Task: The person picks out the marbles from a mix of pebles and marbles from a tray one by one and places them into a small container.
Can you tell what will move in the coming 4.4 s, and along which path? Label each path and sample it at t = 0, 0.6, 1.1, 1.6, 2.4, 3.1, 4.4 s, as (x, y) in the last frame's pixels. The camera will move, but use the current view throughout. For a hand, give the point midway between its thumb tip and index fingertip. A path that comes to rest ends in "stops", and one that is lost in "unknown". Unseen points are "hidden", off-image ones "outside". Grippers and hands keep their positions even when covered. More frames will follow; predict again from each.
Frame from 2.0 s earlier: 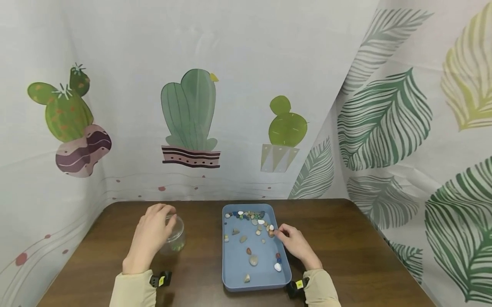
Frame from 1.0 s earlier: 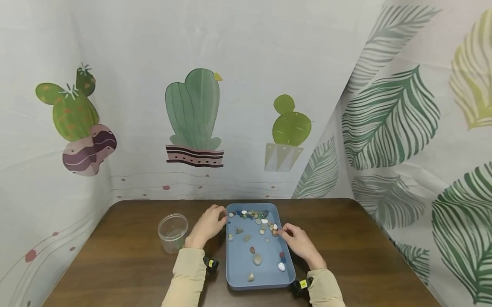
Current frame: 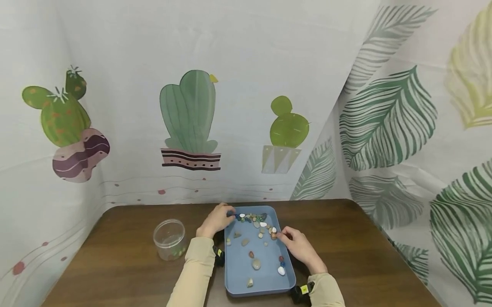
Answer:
blue glass marble: (238, 216) (236, 216) (235, 218) (235, 210) (226, 222) (193, 222) (166, 227)
left hand: (238, 217) (238, 221) (237, 221) (237, 213) (228, 229) (195, 224) (168, 228)

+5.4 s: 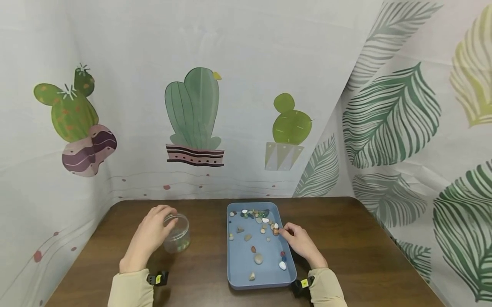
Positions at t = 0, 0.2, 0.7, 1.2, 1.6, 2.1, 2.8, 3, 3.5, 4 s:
left hand: (178, 218) (190, 214) (227, 216) (240, 216) (242, 217) (243, 215) (247, 218) (247, 218) (248, 222) (245, 217)

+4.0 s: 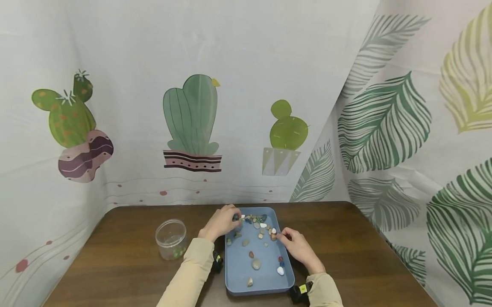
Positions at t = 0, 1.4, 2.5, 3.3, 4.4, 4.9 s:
green glass marble: (241, 219) (202, 221) (168, 229) hidden hidden hidden
left hand: (243, 221) (202, 224) (170, 234) (185, 224) (250, 220) (247, 219)

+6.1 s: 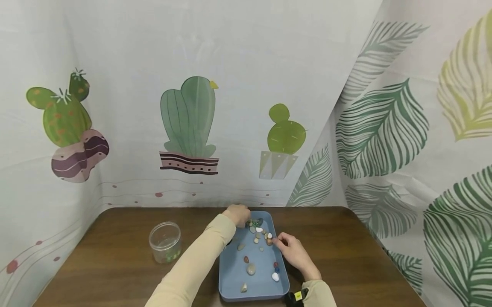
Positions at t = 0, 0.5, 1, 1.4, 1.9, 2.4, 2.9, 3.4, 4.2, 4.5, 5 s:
teal glass marble: (249, 219) (246, 218) (235, 219) (223, 225) (202, 229) (170, 226) hidden hidden hidden hidden hidden
left hand: (246, 225) (245, 221) (236, 220) (226, 228) (204, 232) (170, 228) (157, 233) (159, 234) (161, 229) (182, 225) (226, 226)

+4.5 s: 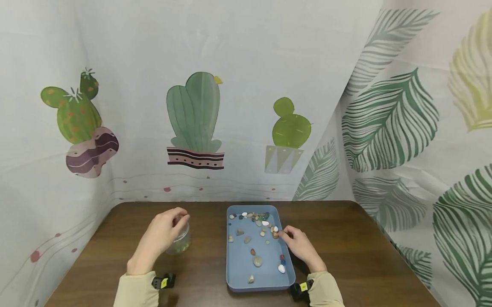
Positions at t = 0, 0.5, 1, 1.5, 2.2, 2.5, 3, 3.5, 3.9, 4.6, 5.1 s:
light green glass marble: (261, 217) (261, 217) (261, 217) (261, 217) (262, 218) (262, 218) (268, 215) (246, 221) (236, 222) (203, 226) (177, 222)
left hand: (190, 218) (232, 220) (257, 215) (262, 216) (262, 220) (262, 220) (269, 216) (249, 222) (239, 224) (205, 228) (179, 225)

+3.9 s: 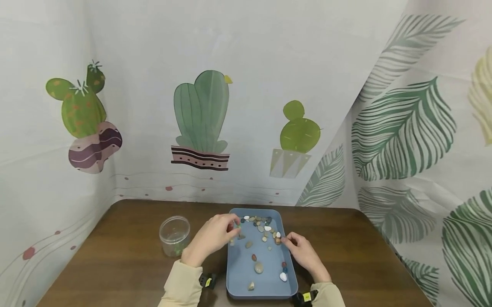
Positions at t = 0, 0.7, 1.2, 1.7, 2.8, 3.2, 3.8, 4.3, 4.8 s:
light green glass marble: (240, 227) (206, 229) (179, 224) (176, 227) hidden hidden hidden hidden hidden
left hand: (242, 228) (207, 232) (180, 227) (177, 228) (201, 226) (229, 226) (250, 220) (262, 217) (269, 223)

